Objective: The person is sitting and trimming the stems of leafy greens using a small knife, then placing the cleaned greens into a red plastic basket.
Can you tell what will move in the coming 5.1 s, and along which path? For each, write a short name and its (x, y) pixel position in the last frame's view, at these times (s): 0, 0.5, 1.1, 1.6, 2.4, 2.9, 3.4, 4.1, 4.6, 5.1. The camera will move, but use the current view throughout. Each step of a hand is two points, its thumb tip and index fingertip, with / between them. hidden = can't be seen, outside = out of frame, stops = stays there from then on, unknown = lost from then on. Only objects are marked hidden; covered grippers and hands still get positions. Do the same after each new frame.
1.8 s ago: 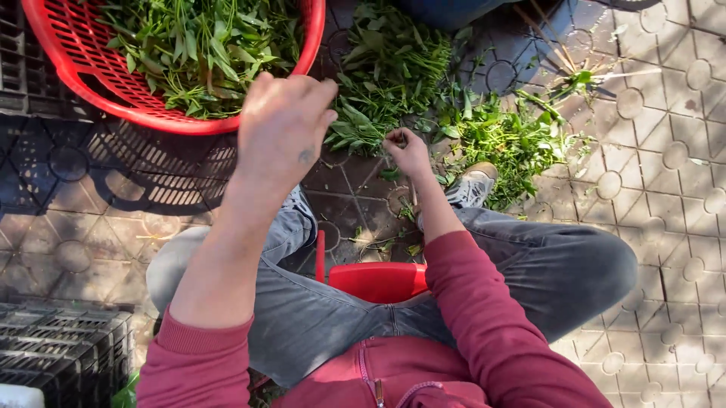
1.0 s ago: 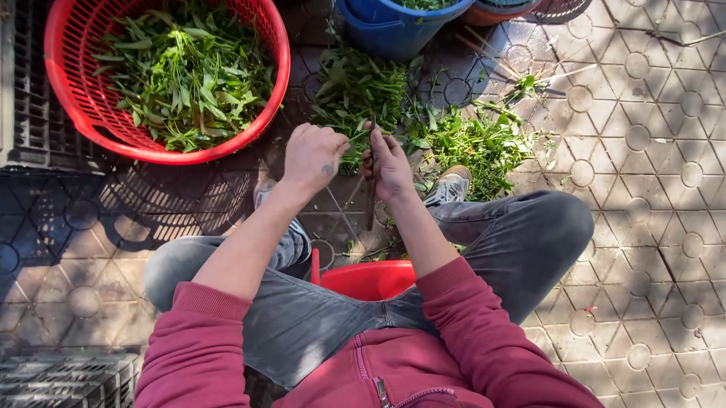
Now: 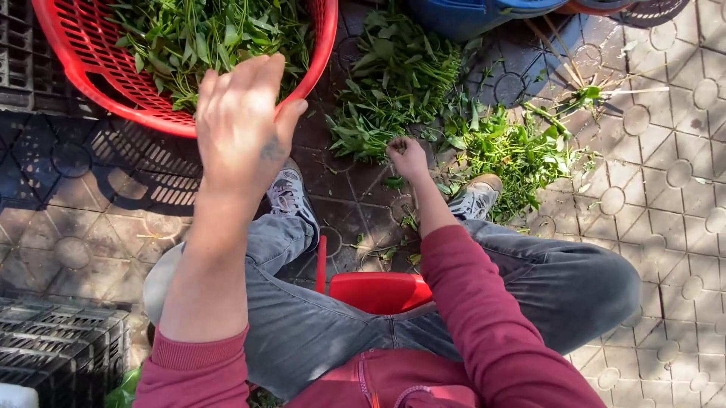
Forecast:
small dark knife: (410, 187) (444, 187) (422, 204) (424, 188) (395, 120) (431, 150) (427, 205) (408, 196) (413, 187) (427, 187)
leafy green sprig: (369, 144) (394, 157) (394, 170) (393, 165) hidden hidden hidden hidden hidden hidden
leafy green sprig: hidden hidden hidden hidden (374, 111) (377, 102) (401, 137) hidden hidden hidden
leafy green sprig: hidden hidden hidden hidden hidden hidden hidden hidden (368, 144) (387, 159)
left hand: (304, 104)/(278, 59) (381, 158)/(381, 142) (393, 167)/(392, 165) (390, 160)/(388, 158) (304, 130)/(279, 75) (353, 136)/(360, 104) (397, 134)/(388, 147) (279, 81)/(232, 21) (331, 117)/(323, 76) (373, 169)/(372, 146)
right hand: (387, 148)/(389, 147) (419, 157)/(421, 151) (438, 144)/(431, 140) (402, 155)/(407, 152) (387, 118)/(395, 119) (410, 131)/(411, 125) (442, 146)/(420, 135) (409, 153)/(406, 151) (395, 149)/(394, 150) (411, 152)/(411, 157)

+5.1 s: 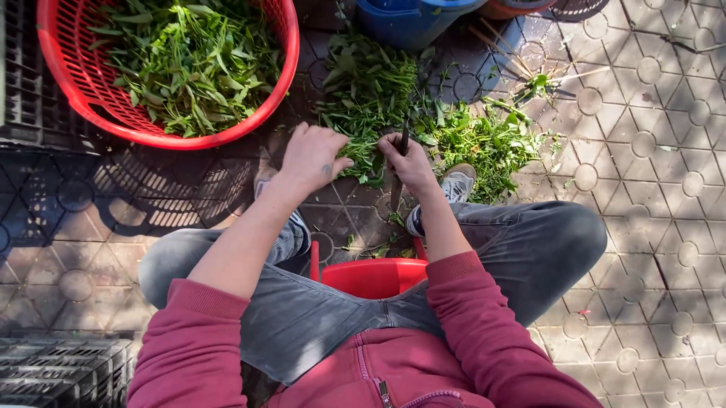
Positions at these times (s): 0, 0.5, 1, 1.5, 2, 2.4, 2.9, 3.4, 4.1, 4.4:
small dark knife: (399, 172) (393, 173) (410, 181) (413, 167) (395, 181) (404, 187) (391, 199) (407, 201) (387, 196) (399, 176)
leafy green sprig: (360, 152) (345, 123) (345, 127) (352, 139) (362, 157) (237, 80) hidden hidden hidden hidden
left hand: (349, 163)/(345, 143) (360, 138)/(347, 138) (361, 144)/(353, 142) (372, 154)/(360, 148) (367, 173)/(359, 163) (244, 100)/(195, 46) (273, 121)/(246, 68) (294, 120)/(281, 86) (324, 137)/(320, 106) (354, 156)/(363, 138)
right hand: (380, 142)/(381, 147) (386, 132)/(385, 142) (446, 125)/(409, 130) (443, 118)/(426, 127) (390, 122)/(385, 123) (402, 157)/(399, 163) (371, 178)/(375, 176) (402, 171)/(401, 168) (370, 177)/(375, 170) (367, 161)/(368, 155)

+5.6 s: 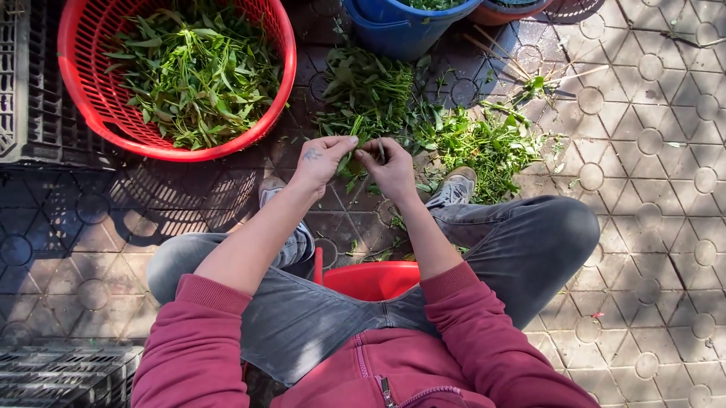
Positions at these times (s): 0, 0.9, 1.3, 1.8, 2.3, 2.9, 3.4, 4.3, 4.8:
small dark knife: (383, 159) (431, 174) (391, 211) (371, 193) (396, 186) (416, 175) (389, 201) (404, 176) (391, 177)
leafy green sprig: (354, 153) (306, 108) hidden hidden hidden hidden hidden hidden hidden
leafy green sprig: hidden hidden hidden (339, 163) (348, 137) (351, 145) hidden hidden hidden
leafy green sprig: hidden hidden hidden hidden hidden hidden hidden (347, 166) (355, 153)
left hand: (357, 136)/(356, 136) (300, 98)/(303, 100) (214, 77)/(160, 51) (327, 139)/(320, 140) (328, 138)/(325, 146) (337, 155)/(339, 149) (258, 113)/(222, 70) (336, 153)/(334, 150) (348, 137)/(350, 146)
right hand: (354, 153)/(362, 147) (451, 134)/(458, 128) (373, 173)/(373, 166) (353, 169)/(347, 158) (410, 128)/(385, 130) (452, 129)/(435, 146) (382, 168)/(376, 164) (379, 149)/(380, 156) (375, 140)/(376, 143)

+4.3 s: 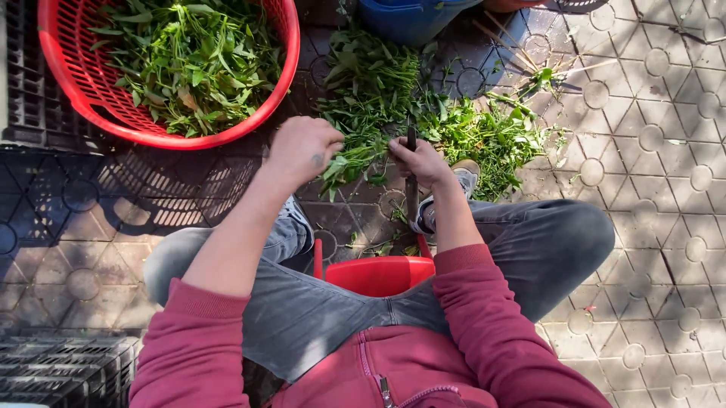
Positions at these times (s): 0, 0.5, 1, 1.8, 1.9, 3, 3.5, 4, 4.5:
small dark knife: (412, 172) (399, 174) (396, 187) (387, 213) (355, 216) (393, 180) (427, 179) (399, 193) (397, 173)
leafy green sprig: (354, 161) (363, 147) (348, 132) hidden hidden hidden hidden hidden hidden
leafy green sprig: hidden hidden (342, 189) (342, 189) (332, 195) (364, 150) (374, 162) hidden hidden
left hand: (343, 147)/(341, 144) (357, 131)/(358, 140) (343, 129)/(347, 137) (239, 83)/(208, 52) (274, 98)/(251, 68) (349, 150)/(353, 150) (368, 146)/(365, 141) (227, 60)/(197, 25) (298, 88)/(286, 59)
right hand: (387, 144)/(388, 150) (384, 134)/(385, 138) (390, 128)/(377, 134) (367, 182)/(365, 172) (341, 198)/(342, 186) (396, 123)/(381, 117) (472, 119)/(451, 126) (398, 147)/(400, 147) (382, 140)/(383, 141)

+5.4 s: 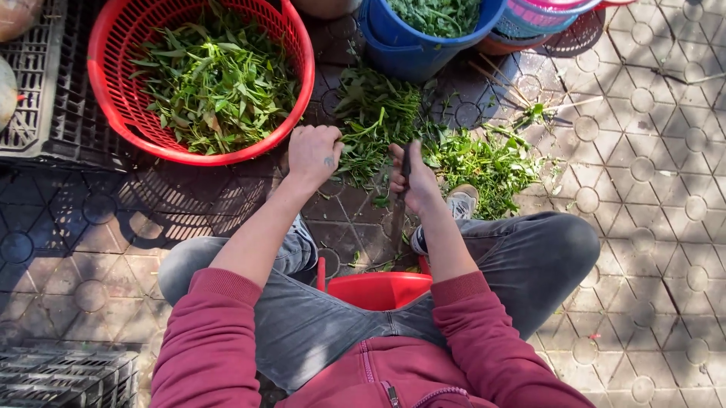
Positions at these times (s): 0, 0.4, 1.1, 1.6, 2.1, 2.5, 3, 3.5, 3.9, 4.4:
small dark knife: (402, 195) (394, 201) (404, 166) (407, 190) (421, 160) (413, 211) (391, 192) (399, 188) (397, 183) (391, 204)
leafy green sprig: (361, 142) (377, 173) (365, 154) (368, 153) (342, 159) hidden hidden hidden hidden hidden
left hand: (341, 145)/(339, 139) (365, 169)/(362, 168) (361, 141)/(362, 140) (364, 139)/(367, 141) (349, 149)/(354, 150) (215, 76)/(185, 48) (290, 106)/(276, 78) (317, 120)/(313, 98) (369, 160)/(367, 154) (360, 157)/(365, 160)
right hand: (419, 139)/(388, 146) (410, 135)/(405, 149) (383, 156)/(381, 150) (388, 153)/(389, 143) (411, 148)/(409, 144) (423, 176)/(429, 171) (384, 157)/(386, 158) (382, 158)/(384, 153) (374, 152)/(375, 146) (373, 151)/(366, 143)

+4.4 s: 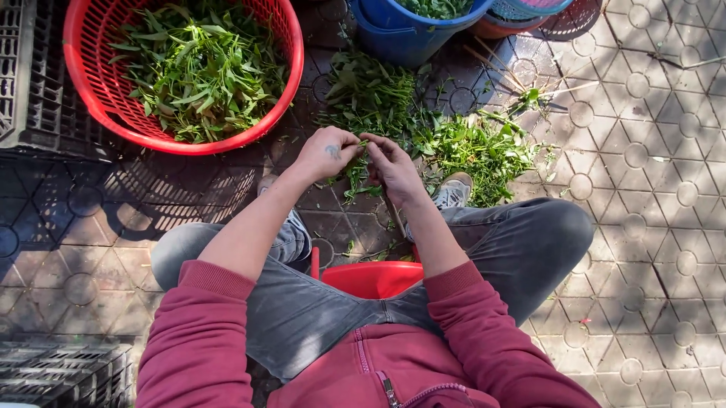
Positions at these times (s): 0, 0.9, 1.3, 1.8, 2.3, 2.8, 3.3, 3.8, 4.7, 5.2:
small dark knife: (389, 198) (403, 184) (417, 186) (380, 224) (383, 190) (402, 186) (379, 190) (394, 186) (397, 187) (380, 156)
leafy green sprig: (360, 168) (325, 121) hidden hidden hidden hidden hidden hidden hidden hidden
leafy green sprig: hidden hidden (362, 182) (357, 185) (347, 161) hidden hidden hidden hidden hidden
leafy green sprig: hidden hidden hidden hidden hidden hidden (357, 178) (343, 161) (365, 159) hidden
left hand: (357, 150)/(362, 152) (319, 96)/(322, 97) (189, 41)/(129, 18) (241, 47)/(225, 52) (312, 98)/(310, 81) (313, 105)/(310, 105) (237, 59)/(225, 40) (308, 103)/(308, 103) (358, 162)/(348, 170) (280, 102)/(256, 65)
right hand: (370, 143)/(363, 135) (379, 145)/(381, 145) (434, 151)/(437, 146) (355, 214)/(350, 213) (362, 164)/(365, 167) (400, 132)/(390, 142) (372, 172)/(371, 164) (375, 155)/(376, 159) (412, 120)/(401, 126) (371, 145)/(371, 132)

